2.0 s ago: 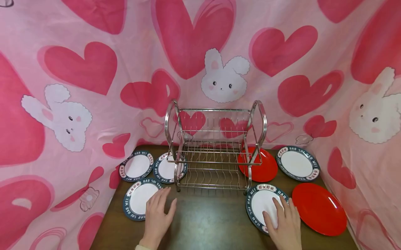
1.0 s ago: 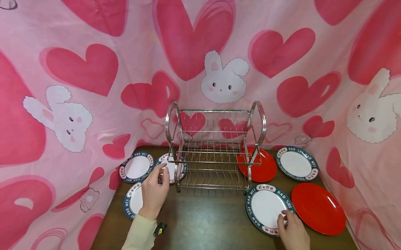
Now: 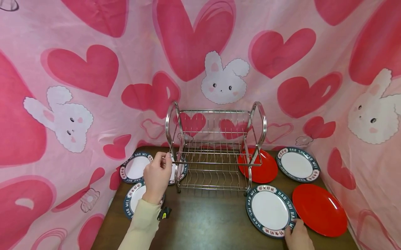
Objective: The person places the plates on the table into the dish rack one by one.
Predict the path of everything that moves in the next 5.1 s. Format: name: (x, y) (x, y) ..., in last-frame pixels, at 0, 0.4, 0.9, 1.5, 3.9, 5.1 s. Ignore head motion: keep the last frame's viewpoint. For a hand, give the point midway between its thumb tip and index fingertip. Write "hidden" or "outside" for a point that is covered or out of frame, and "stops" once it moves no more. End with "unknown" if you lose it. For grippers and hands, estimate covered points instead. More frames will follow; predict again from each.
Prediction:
white plate with teal lettered rim: (271, 210) (271, 210) (272, 211) (272, 212) (303, 204) (291, 158)
right hand: (295, 231) (298, 231) (297, 228) (298, 230) (353, 222) (345, 159)

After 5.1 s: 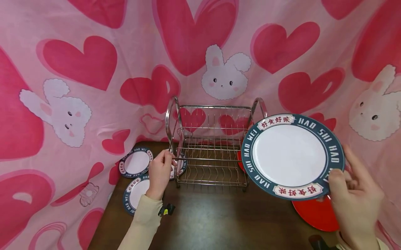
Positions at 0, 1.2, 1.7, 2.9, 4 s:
white plate with teal lettered rim: (293, 156) (268, 114) (260, 115) (252, 124) (251, 125)
right hand: (347, 157) (296, 106) (278, 106) (264, 115) (261, 115)

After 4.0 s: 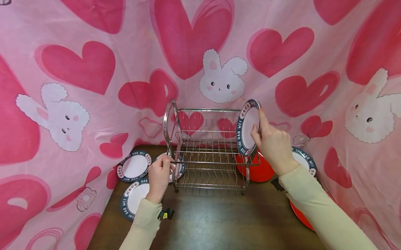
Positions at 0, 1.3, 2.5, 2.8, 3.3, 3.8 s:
right hand: (258, 118) (271, 148) (296, 181) (305, 188) (317, 200) (327, 217)

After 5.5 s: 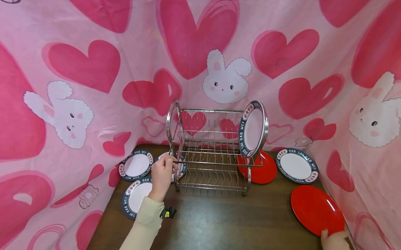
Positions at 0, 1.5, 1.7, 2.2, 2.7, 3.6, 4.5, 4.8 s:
glossy red plate: (318, 211) (318, 213) (318, 213) (316, 212) (314, 204) (312, 195) (321, 186) (327, 181)
right hand: (341, 237) (346, 233) (349, 232) (347, 229) (345, 220) (347, 207) (367, 198) (377, 192)

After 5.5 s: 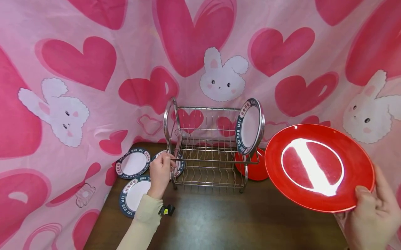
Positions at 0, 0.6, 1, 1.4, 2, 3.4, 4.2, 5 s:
glossy red plate: (320, 167) (312, 157) (296, 145) (284, 134) (267, 116) (246, 118) (240, 126) (238, 128)
right hand: (372, 172) (369, 160) (350, 145) (329, 132) (297, 111) (257, 102) (247, 111) (244, 112)

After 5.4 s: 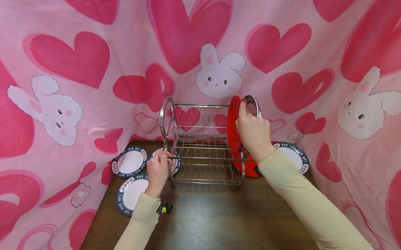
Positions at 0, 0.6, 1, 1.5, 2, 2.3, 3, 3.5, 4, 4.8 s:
right hand: (242, 108) (245, 106) (251, 107) (257, 109) (273, 121) (279, 125) (283, 149) (282, 159) (281, 166) (279, 172)

